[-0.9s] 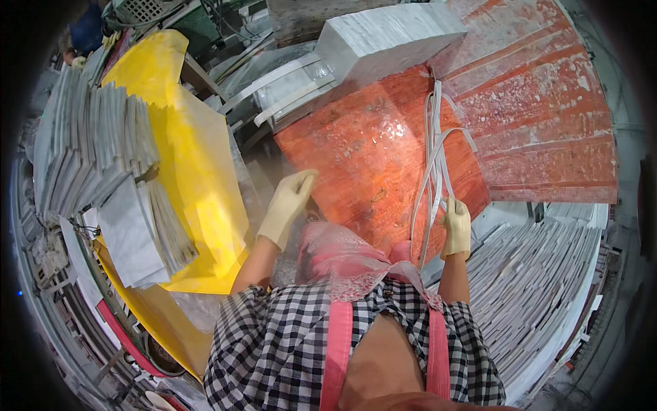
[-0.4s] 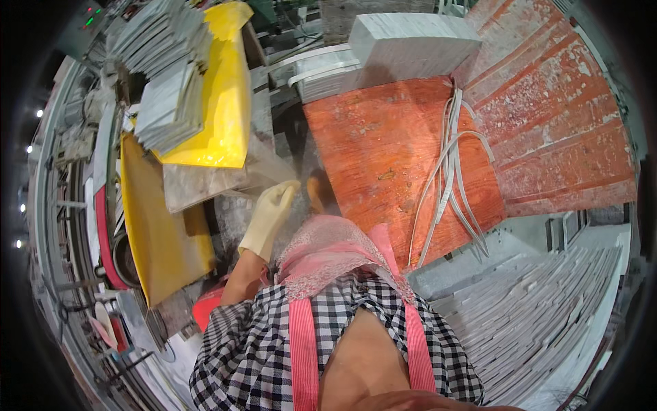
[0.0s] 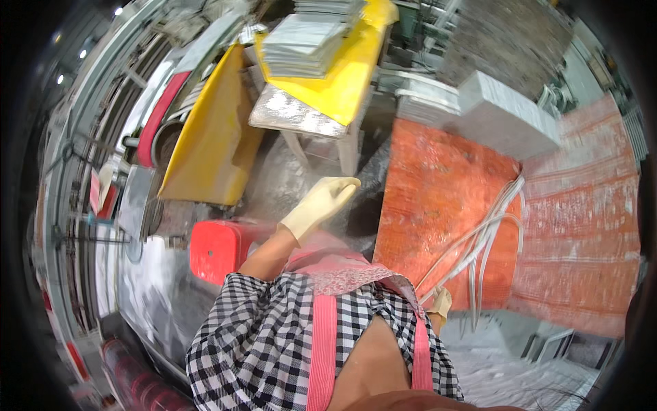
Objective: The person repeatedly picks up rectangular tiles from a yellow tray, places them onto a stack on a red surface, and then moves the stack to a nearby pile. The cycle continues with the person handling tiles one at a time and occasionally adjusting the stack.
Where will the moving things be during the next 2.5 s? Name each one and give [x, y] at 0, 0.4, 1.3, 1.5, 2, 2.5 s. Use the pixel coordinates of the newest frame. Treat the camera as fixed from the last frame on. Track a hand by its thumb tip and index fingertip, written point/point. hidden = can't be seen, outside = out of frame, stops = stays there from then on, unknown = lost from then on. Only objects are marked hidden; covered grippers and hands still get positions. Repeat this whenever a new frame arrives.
left hand: [349, 187]/[352, 183] [230, 182]/[238, 178] [175, 156]/[183, 152] [170, 152]/[177, 149] [171, 101]/[180, 100] [170, 70]/[171, 66]
right hand: [445, 286]/[440, 285] [434, 200]/[424, 198] [282, 75]/[285, 82] [263, 71]/[269, 75] [257, 68]/[262, 63] [273, 91]/[279, 90]

